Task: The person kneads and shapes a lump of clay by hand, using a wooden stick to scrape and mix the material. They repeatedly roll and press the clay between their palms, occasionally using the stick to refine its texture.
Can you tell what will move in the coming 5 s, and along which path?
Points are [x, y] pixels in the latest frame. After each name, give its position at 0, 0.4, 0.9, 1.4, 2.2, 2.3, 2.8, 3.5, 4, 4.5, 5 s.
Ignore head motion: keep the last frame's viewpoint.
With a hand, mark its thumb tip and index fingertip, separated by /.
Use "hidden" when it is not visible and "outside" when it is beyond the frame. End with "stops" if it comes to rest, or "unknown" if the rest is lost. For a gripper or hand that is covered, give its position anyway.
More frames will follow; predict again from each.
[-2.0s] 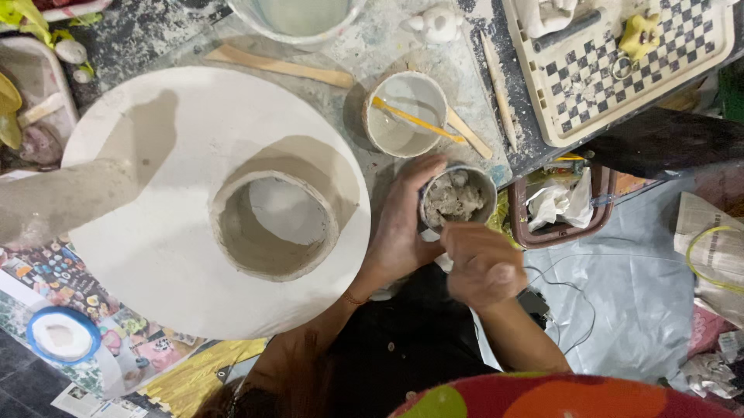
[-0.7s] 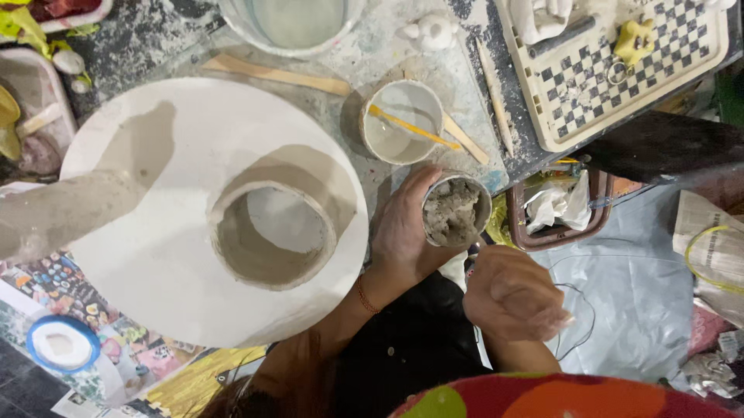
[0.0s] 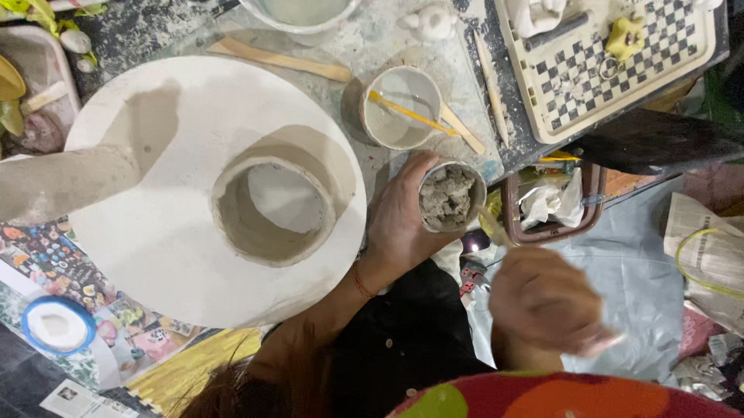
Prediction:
wooden sculpting stick: [498, 235] [496, 232] [495, 228] [494, 228] [491, 227] [501, 231] [494, 205] [495, 193] [493, 187] stops
small metal cup: [451, 197] [448, 206] [448, 196] [459, 200] [458, 208] [457, 206] [459, 198] [471, 200] [468, 197] stops
left hand: [467, 228]/[431, 157] [464, 235]/[428, 165] [464, 226]/[429, 155] [458, 238]/[440, 165] [474, 242]/[436, 165] [478, 238]/[434, 160] [472, 234]/[436, 155] [469, 233]/[459, 156] stops
right hand: [593, 258]/[585, 290] [529, 248]/[495, 257] [595, 302]/[534, 291] [454, 256]/[462, 261] [532, 273]/[503, 271] [530, 247]/[528, 246] [504, 223]/[512, 201] [497, 202]/[522, 205] [494, 190]/[517, 193] [494, 191]/[512, 186] [495, 189]/[508, 183]

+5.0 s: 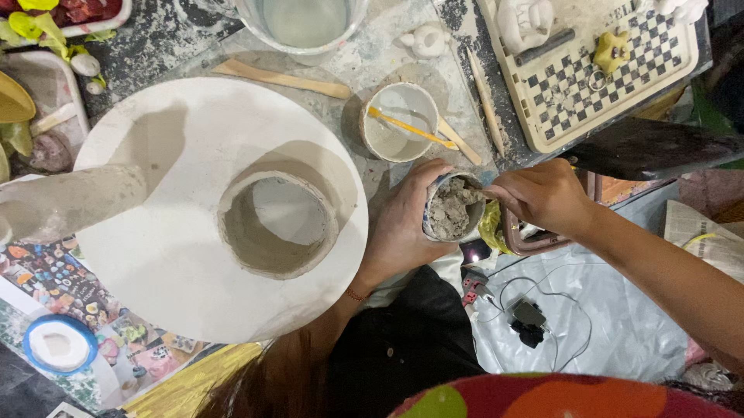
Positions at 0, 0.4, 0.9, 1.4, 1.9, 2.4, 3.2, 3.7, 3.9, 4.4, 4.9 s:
wooden sculpting stick: [484, 193] [490, 195] [503, 200] [513, 227] [506, 219] [513, 216] [482, 254] [563, 282] [559, 273] [582, 276] [598, 265]
lump of grey clay: [451, 208] [451, 208] [459, 209] [459, 223] [471, 222] [488, 221] [488, 314] [499, 300] hidden hidden hidden
left hand: [457, 241]/[446, 164] [459, 242]/[446, 165] [457, 238]/[438, 159] [444, 262]/[436, 200] [509, 167]/[500, 204] [425, 178]/[486, 124] [450, 204]/[480, 302] [533, 310]/[554, 273] [540, 291]/[546, 268] [563, 311]/[556, 297] [540, 309]/[512, 293]
right hand: [487, 195]/[500, 189] [488, 192]/[499, 192] [511, 200]/[521, 195] [510, 224]/[530, 228] [510, 231]/[524, 238] [517, 241]/[536, 239] [480, 266]/[507, 265] [578, 297]/[592, 278] [596, 296]/[598, 274] [609, 300]/[618, 278] [660, 273]/[648, 264]

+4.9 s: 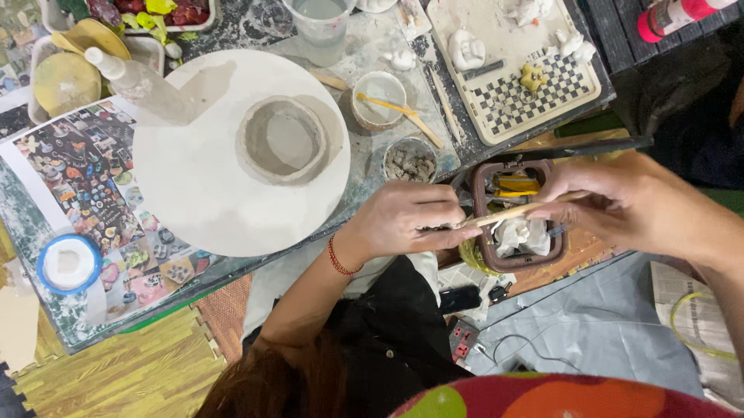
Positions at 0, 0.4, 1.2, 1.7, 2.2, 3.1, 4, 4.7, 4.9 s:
wooden sculpting stick: [511, 212] [514, 190] [457, 189] [463, 207] [508, 229] [484, 219] [491, 208] [481, 221] [485, 208]
lump of grey clay: hidden hidden [432, 177] [441, 199] [429, 193] [437, 172] [425, 162] [414, 164] [418, 159]
left hand: [467, 237]/[447, 227] [405, 163]/[400, 197] [451, 207]/[460, 137] [459, 231]/[447, 152] [451, 218]/[454, 169] [459, 238]/[453, 140] [441, 174]/[462, 151] [436, 176]/[445, 158] [435, 165]/[451, 164]
right hand: [553, 213]/[543, 205] [548, 198]/[551, 192] [475, 210]/[485, 205] [478, 232]/[495, 226] [506, 252]/[525, 242] [487, 243]/[502, 231] [504, 241]/[499, 230] [500, 248]/[496, 241] [502, 238]/[500, 232]

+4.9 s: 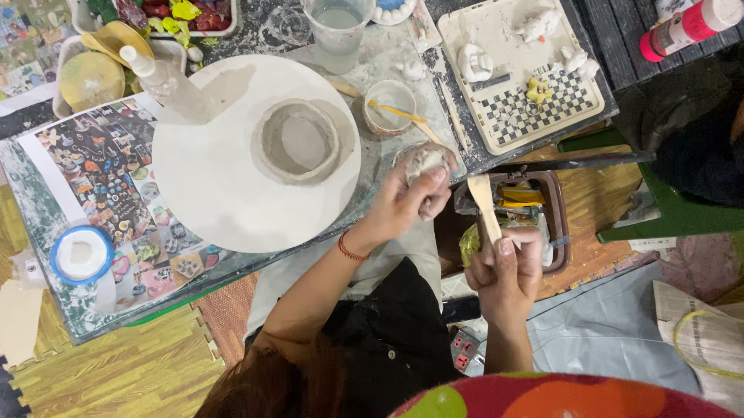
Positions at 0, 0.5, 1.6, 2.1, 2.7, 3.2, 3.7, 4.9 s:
wooden sculpting stick: [488, 216] [498, 210] [493, 203] [469, 204] [469, 204] [463, 209] [454, 206] [447, 141]
lump of grey clay: [424, 166] [430, 150] [445, 162] [435, 173] [427, 171] [436, 176] [425, 168] [396, 177]
left hand: [440, 173]/[455, 172] [434, 158]/[456, 146] [432, 159]/[466, 123] [462, 191]/[462, 142] [433, 159]/[447, 152] [457, 183]/[463, 156] [439, 173]/[448, 164] [420, 199]/[409, 152]
right hand: [504, 246]/[503, 240] [513, 238]/[507, 237] [498, 233]/[499, 222] [476, 240]/[481, 230] [472, 243]/[489, 231] [463, 240]/[482, 235] [465, 240]/[470, 226] [426, 210]/[420, 174]

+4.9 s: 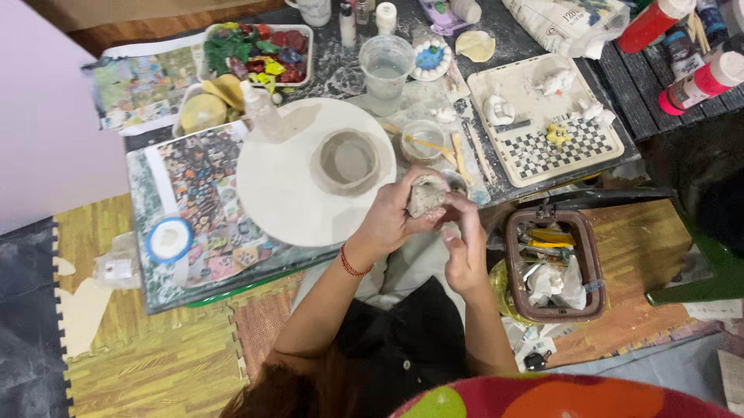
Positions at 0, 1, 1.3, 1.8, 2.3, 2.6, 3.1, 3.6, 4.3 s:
lump of grey clay: [427, 197] [421, 205] [410, 212] [419, 217] [390, 247] [380, 254] [398, 247] [403, 239] [409, 251]
left hand: [445, 215]/[440, 177] [422, 230]/[426, 193] [412, 236]/[417, 192] [409, 250]/[410, 189] [402, 298]/[407, 213] [357, 254]/[391, 249] [377, 230]/[415, 240] [380, 248]/[405, 210] [403, 242]/[410, 237]
right hand: [448, 231]/[446, 200] [453, 185]/[423, 160] [419, 189]/[403, 177] [414, 210]/[410, 201] [416, 252]/[387, 207] [369, 262]/[381, 227] [402, 250]/[389, 213] [417, 239]/[388, 209] [417, 258]/[392, 215]

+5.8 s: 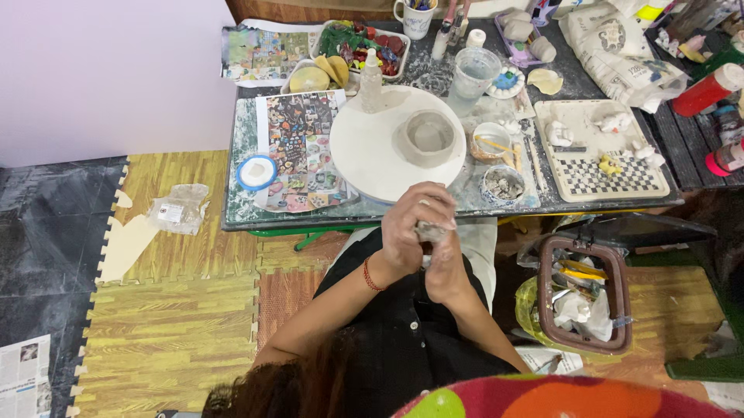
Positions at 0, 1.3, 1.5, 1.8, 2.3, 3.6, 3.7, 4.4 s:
lump of grey clay: [430, 232] [408, 236] [427, 214] [440, 197] [441, 209] [442, 224] [440, 229] [448, 226]
left hand: [429, 229]/[447, 221] [389, 205]/[407, 249] [390, 194]/[429, 216] [434, 212]/[445, 169] [437, 222]/[447, 188] [442, 234]/[447, 179] [441, 239]/[461, 211] [451, 229]/[457, 205]
right hand: [451, 251]/[415, 210] [438, 232]/[442, 223] [462, 217]/[465, 213] [445, 220]/[453, 199] [449, 224]/[456, 211] [448, 237]/[443, 219] [452, 242]/[441, 213] [462, 240]/[461, 217]

